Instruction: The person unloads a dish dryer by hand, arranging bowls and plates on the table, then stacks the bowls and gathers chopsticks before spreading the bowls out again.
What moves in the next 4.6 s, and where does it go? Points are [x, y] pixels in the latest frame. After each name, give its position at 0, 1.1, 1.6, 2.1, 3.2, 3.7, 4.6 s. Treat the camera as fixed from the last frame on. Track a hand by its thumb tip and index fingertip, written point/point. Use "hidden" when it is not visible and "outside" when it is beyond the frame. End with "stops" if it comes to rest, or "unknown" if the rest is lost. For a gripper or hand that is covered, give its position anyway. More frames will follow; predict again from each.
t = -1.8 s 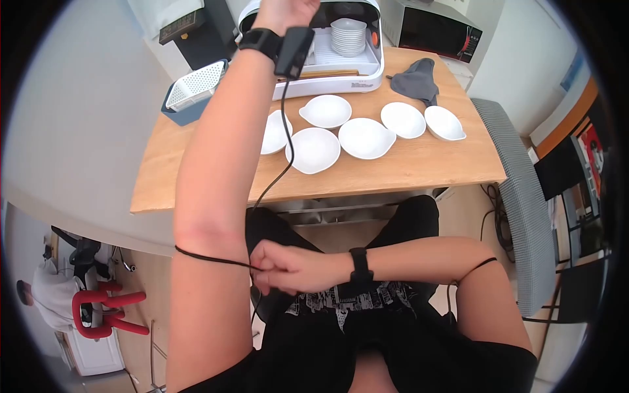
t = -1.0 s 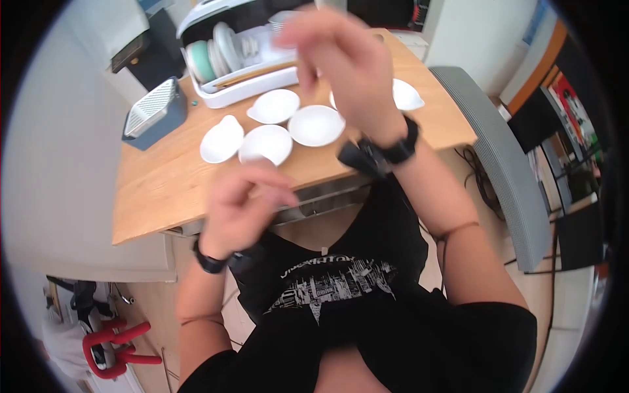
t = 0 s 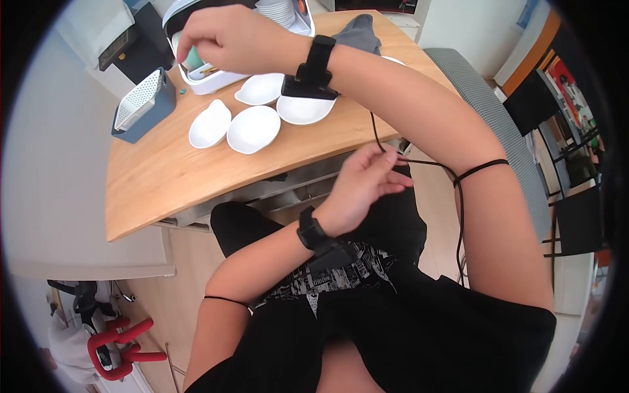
white spouted bowl: [254, 130] [254, 130] [254, 130] [253, 130] [210, 121] [208, 113] [258, 84]
white spouted bowl: [209, 125] [209, 125] [209, 125] [209, 125] [209, 125] [210, 122] [259, 94]
white spouted bowl: [337, 72] [337, 72] [337, 72] [340, 76] [296, 100] stops
white spouted bowl: [392, 70] [392, 70] [392, 70] [392, 70] [392, 70] [392, 71] [302, 99]
left hand: [393, 152]/[401, 156] [273, 179]/[274, 171] [358, 183]/[354, 167] [244, 157]/[241, 143] [220, 139]/[217, 134] [220, 138]/[214, 133] [262, 108]/[256, 103]
right hand: [198, 44]/[184, 56] [372, 48]/[356, 40] [317, 82]/[308, 77] [358, 92]/[354, 80] [320, 121]/[312, 113] [397, 88]/[398, 81] [316, 121]/[316, 115]

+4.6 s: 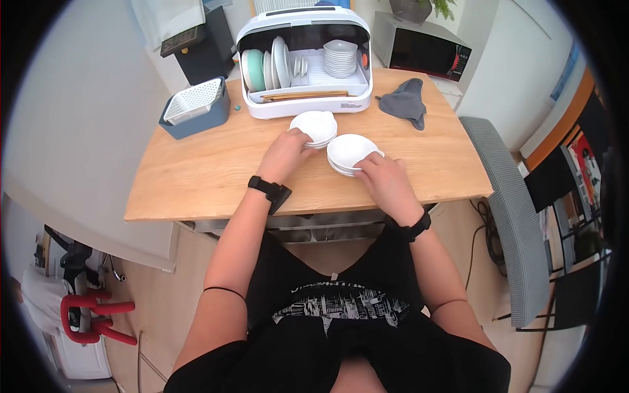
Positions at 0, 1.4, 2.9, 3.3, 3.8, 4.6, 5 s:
white spouted bowl: [353, 152] [284, 140] [286, 141] [287, 141] [289, 141] [292, 136] [309, 65]
white square bowl: [340, 48] [340, 48] [336, 47] [330, 40] [351, 85] [353, 122] [353, 122]
left hand: [314, 150]/[309, 144] [288, 181]/[260, 143] [287, 178]/[258, 142] [290, 177]/[259, 142] [289, 176]/[253, 142] [287, 145]/[293, 139] [302, 76]/[311, 72]
right hand: [360, 175]/[361, 170] [299, 165]/[295, 143] [341, 53]/[351, 61] [334, 49]/[330, 53] [362, 90]/[342, 88] [378, 113]/[366, 126] [389, 112]/[381, 120]

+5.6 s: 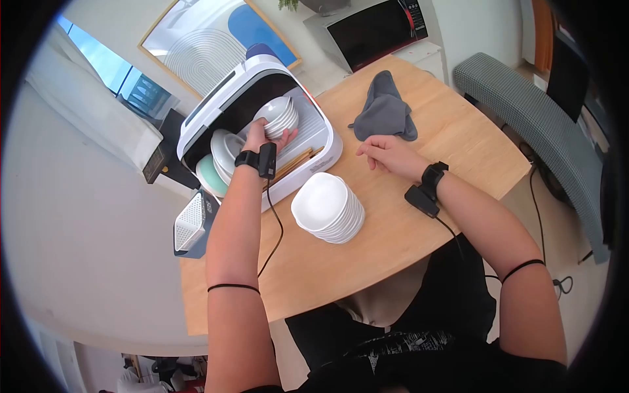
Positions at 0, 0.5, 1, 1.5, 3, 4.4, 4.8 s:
white spouted bowl: [276, 114] [287, 107] stops
left hand: [271, 120]/[281, 119] [279, 116]/[290, 116] [285, 115]/[293, 114] [281, 117]/[281, 120] [139, 378]/[105, 364] outside [345, 220]/[303, 164]

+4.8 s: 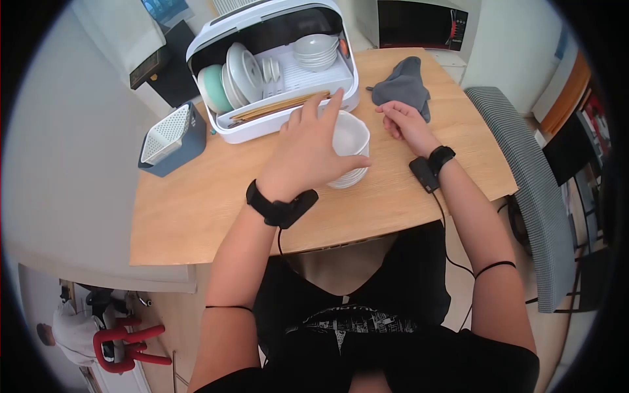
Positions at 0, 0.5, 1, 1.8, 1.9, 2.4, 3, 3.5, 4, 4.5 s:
white square bowl: [346, 136] [340, 119] [249, 167] [272, 181] [272, 181] [272, 183] [274, 182] [255, 184] stops
white square bowl: hidden hidden [337, 142] [337, 142] [337, 142] [327, 145] [354, 103] [395, 149] stops
white square bowl: hidden hidden hidden hidden hidden hidden [344, 111] [392, 157] [397, 159] [403, 161]
white square bowl: hidden hidden hidden hidden hidden hidden [330, 150] [344, 146] [312, 122] [211, 196]
white square bowl: hidden hidden hidden hidden hidden hidden hidden hidden [337, 154] [324, 153]
left hand: [361, 161]/[340, 93] [357, 144]/[334, 89] [268, 182]/[245, 144] [290, 198]/[267, 158] [291, 200]/[266, 159] [291, 204]/[265, 158] [297, 201]/[269, 155] [365, 177]/[338, 118] [334, 147]/[304, 99] [232, 205]/[207, 179]
right hand: [386, 107]/[377, 111] [386, 108]/[377, 113] [495, 80]/[477, 59] unknown

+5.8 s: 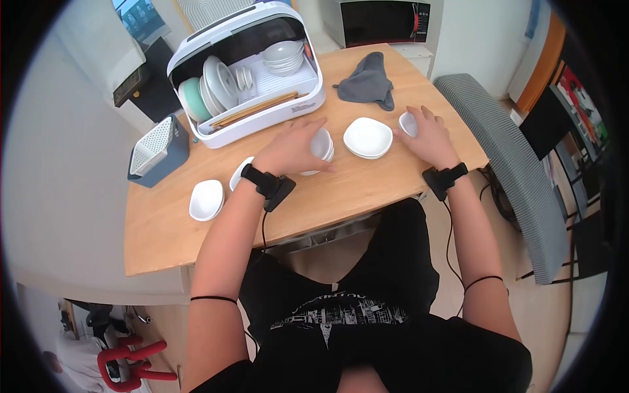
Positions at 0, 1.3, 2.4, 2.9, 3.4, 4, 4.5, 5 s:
white square bowl: [241, 174] [241, 174] [241, 174] [241, 174] [241, 174] [259, 150] [261, 147] [264, 152]
white square bowl: [368, 137] [368, 137] [368, 137] [368, 137] [368, 137] [357, 135] [357, 118] [364, 107]
white square bowl: [410, 125] [424, 127] stops
white square bowl: [317, 144] [179, 215] [232, 199] [281, 207] [289, 198] [276, 192] stops
white square bowl: hidden [181, 218] [233, 204] stops
white square bowl: hidden [290, 142] [332, 119] stops
white square bowl: hidden [251, 178] [251, 178] [271, 165] [323, 185] [339, 176] stops
left hand: [330, 168]/[322, 119] [188, 223]/[173, 201] [242, 211]/[217, 179] [289, 225]/[280, 188] [297, 216]/[292, 184] [269, 158]/[265, 135] [270, 158]/[264, 131] [272, 165]/[268, 135]
right hand: [397, 131]/[412, 109] [274, 165]/[280, 125] [294, 167]/[290, 126] [296, 185]/[279, 141] [339, 210]/[320, 160] [346, 149]/[352, 116] [350, 130]/[357, 96] [354, 108]/[365, 85]

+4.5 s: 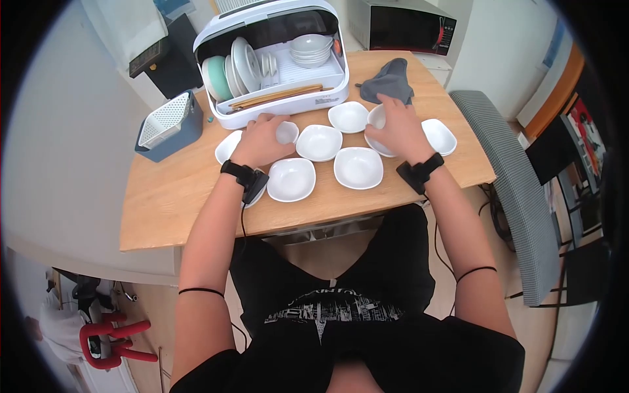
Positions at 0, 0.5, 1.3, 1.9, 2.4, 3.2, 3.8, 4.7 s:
white square bowl: [283, 133] [284, 137] [284, 135] [201, 170] [211, 181] stops
white square bowl: [228, 147] [228, 147] [228, 147] [228, 147] [228, 147] [219, 132] [205, 146] [201, 153]
white square bowl: [439, 137] [439, 137] [423, 130] [429, 111] stops
left hand: [289, 145]/[286, 118] [291, 152]/[290, 122] [291, 154]/[289, 117] [211, 186]/[200, 150] [219, 185]/[206, 161] [231, 147]/[211, 118] [219, 148]/[196, 134] [175, 191]/[175, 208]
right hand: [372, 129]/[381, 97] [375, 108]/[388, 89] [417, 136]/[423, 104] [431, 104]/[437, 98] [470, 109]/[464, 104] [461, 110]/[455, 105] stops

